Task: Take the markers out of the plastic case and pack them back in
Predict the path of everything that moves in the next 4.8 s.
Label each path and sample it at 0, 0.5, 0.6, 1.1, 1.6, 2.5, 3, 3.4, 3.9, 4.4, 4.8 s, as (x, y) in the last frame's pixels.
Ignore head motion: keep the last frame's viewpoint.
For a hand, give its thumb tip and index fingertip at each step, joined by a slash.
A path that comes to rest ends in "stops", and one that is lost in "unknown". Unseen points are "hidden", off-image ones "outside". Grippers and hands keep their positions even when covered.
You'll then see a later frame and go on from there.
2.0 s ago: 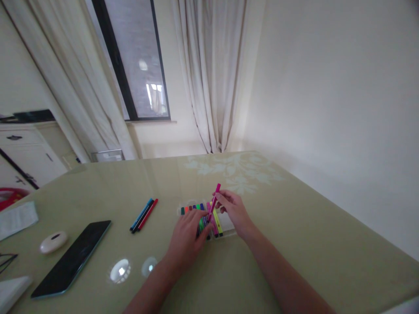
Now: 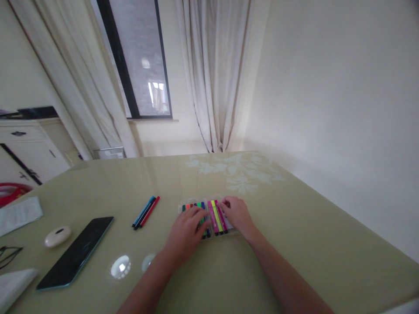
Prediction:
red marker: (150, 212) (155, 211) (163, 211) (201, 207) (204, 207) (222, 216) (220, 215) (219, 216) (217, 203) stops
black marker: (145, 214) (145, 214) (145, 214) (145, 214) (145, 214) (145, 214) (145, 214) (145, 214) (164, 207) (185, 200) (202, 210)
left hand: (205, 220)/(207, 215) (156, 210)/(153, 211) (159, 209)/(157, 212) (198, 209)/(197, 207) (203, 214)/(205, 214) (216, 237)/(224, 223) (216, 237)/(223, 224) (216, 237)/(224, 224) (163, 204)/(164, 205) (183, 203)/(183, 205) (204, 212)/(202, 210)
right hand: (219, 203)/(220, 210) (218, 200)/(220, 209) (216, 201)/(218, 209) (206, 205)/(205, 212) (209, 200)/(206, 203) (217, 206)/(216, 207) (217, 206)/(217, 206) (218, 207)/(217, 209) (218, 205)/(218, 208) (209, 203)/(210, 208) (208, 201)/(208, 208)

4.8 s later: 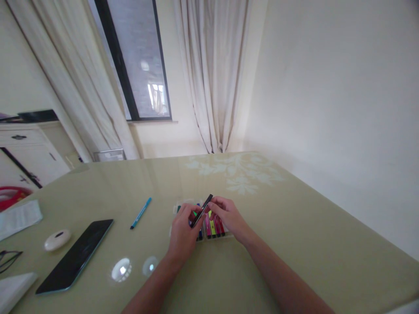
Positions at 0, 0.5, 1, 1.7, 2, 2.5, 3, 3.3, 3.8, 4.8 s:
black marker: (202, 211) (210, 212) (224, 213) (222, 214) (222, 213) (220, 206) (223, 200) stops
light blue marker: (141, 214) (141, 214) (141, 214) (141, 214) (141, 214) (141, 214) (141, 214) (149, 210) (210, 207) (211, 208)
left hand: (204, 213)/(202, 211) (209, 219)/(213, 209) (220, 238)/(224, 219) (223, 236)/(227, 220) (223, 232)/(226, 216) (221, 221)/(224, 209) (158, 206)/(155, 201) (149, 212)/(145, 215) (206, 213)/(207, 210) (207, 213)/(207, 213)
right hand: (207, 202)/(208, 210) (214, 199)/(210, 199) (223, 201)/(221, 202) (222, 205)/(220, 205) (222, 202)/(221, 202) (222, 200)/(220, 201) (223, 198)/(221, 204) (226, 198)/(222, 200) (210, 209)/(210, 216) (213, 208)/(210, 210)

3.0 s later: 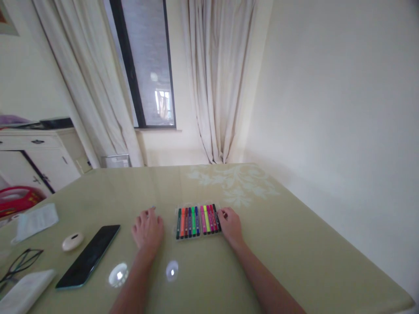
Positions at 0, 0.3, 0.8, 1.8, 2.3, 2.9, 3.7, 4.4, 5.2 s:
light blue marker: (153, 209) (152, 218) (206, 219) (207, 219) (225, 210) (218, 220) (221, 220) (222, 221) hidden
left hand: (160, 214)/(157, 209) (152, 218)/(148, 221) (203, 223)/(204, 220) (203, 223)/(204, 223) (216, 241)/(219, 224) (217, 247)/(221, 230) (216, 236)/(224, 228) (194, 222)/(193, 223) (205, 226)/(199, 209)
right hand: (220, 209)/(218, 214) (223, 209)/(219, 211) (207, 219)/(207, 226) (210, 219)/(207, 221) (223, 205)/(220, 208) (220, 212)/(219, 214) (221, 215)/(219, 214) (227, 214)/(223, 214) (211, 216)/(208, 212)

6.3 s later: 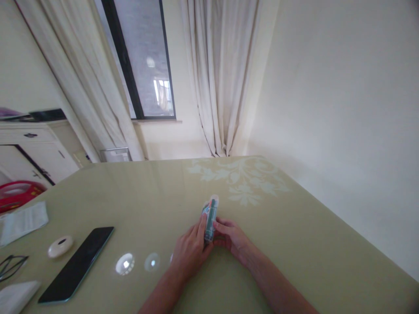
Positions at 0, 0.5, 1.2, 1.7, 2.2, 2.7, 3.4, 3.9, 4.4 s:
right hand: (212, 222)/(206, 221) (211, 224)/(206, 222) (212, 222)/(206, 222) (211, 225)/(204, 224) (210, 225)/(204, 223) (210, 229)/(203, 220) (214, 226)/(207, 212) (211, 239)/(205, 218) (212, 237)/(205, 218)

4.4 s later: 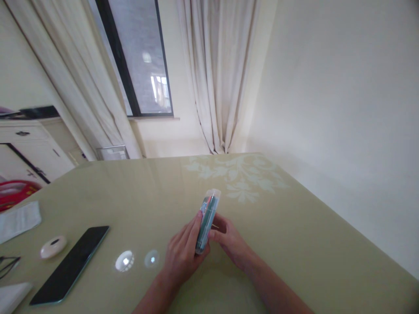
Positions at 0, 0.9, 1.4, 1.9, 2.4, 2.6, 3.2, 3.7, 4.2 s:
clear plastic marker case: (207, 222) (214, 225) (218, 221) (264, 208) (272, 209) stops
left hand: (202, 236)/(203, 215) (208, 242)/(212, 219) (213, 242)/(222, 231) (215, 245)/(220, 244) (215, 245)/(218, 245) (214, 243)/(212, 250) (201, 236)/(194, 248) (202, 229)/(195, 247) (205, 230)/(209, 231)
right hand: (208, 235)/(202, 216) (225, 207)/(214, 210) (223, 206)/(224, 201) (254, 196)/(259, 194) (258, 206)/(250, 197) (232, 208)/(229, 208) (210, 225)/(217, 238) (222, 209)/(222, 222) (265, 199)/(274, 201)

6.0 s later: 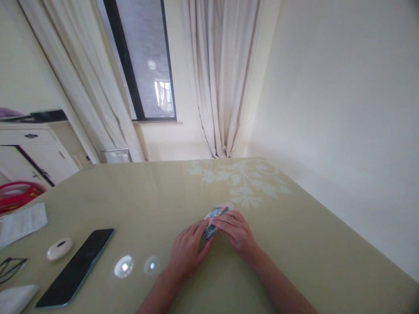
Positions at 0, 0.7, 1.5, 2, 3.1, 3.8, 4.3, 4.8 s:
clear plastic marker case: (215, 222) (213, 228) (225, 227) (241, 236) stops
magenta marker: hidden hidden (237, 227) (254, 231) (258, 234) stops
red marker: hidden hidden (241, 227) (258, 231) (262, 234) stops
black marker: hidden hidden (245, 227) (261, 232) (265, 234) stops
light blue marker: hidden hidden (249, 226) (265, 232) (268, 233) stops
dark green and orange markers: hidden hidden (202, 226) (216, 236) (224, 240) (222, 233) (174, 225) (171, 230)
left hand: (210, 238)/(211, 221) (208, 235)/(207, 228) (199, 225)/(199, 219) (224, 267)/(226, 242) (225, 268)/(222, 248) (223, 252)/(220, 229) (177, 224)/(176, 227) (224, 260)/(223, 238)
right hand: (219, 229)/(209, 222) (230, 215)/(222, 212) (245, 202)/(244, 197) (227, 219)/(219, 217) (221, 214)/(219, 217) (220, 216)/(222, 229) (227, 214)/(224, 219) (223, 218)/(222, 221)

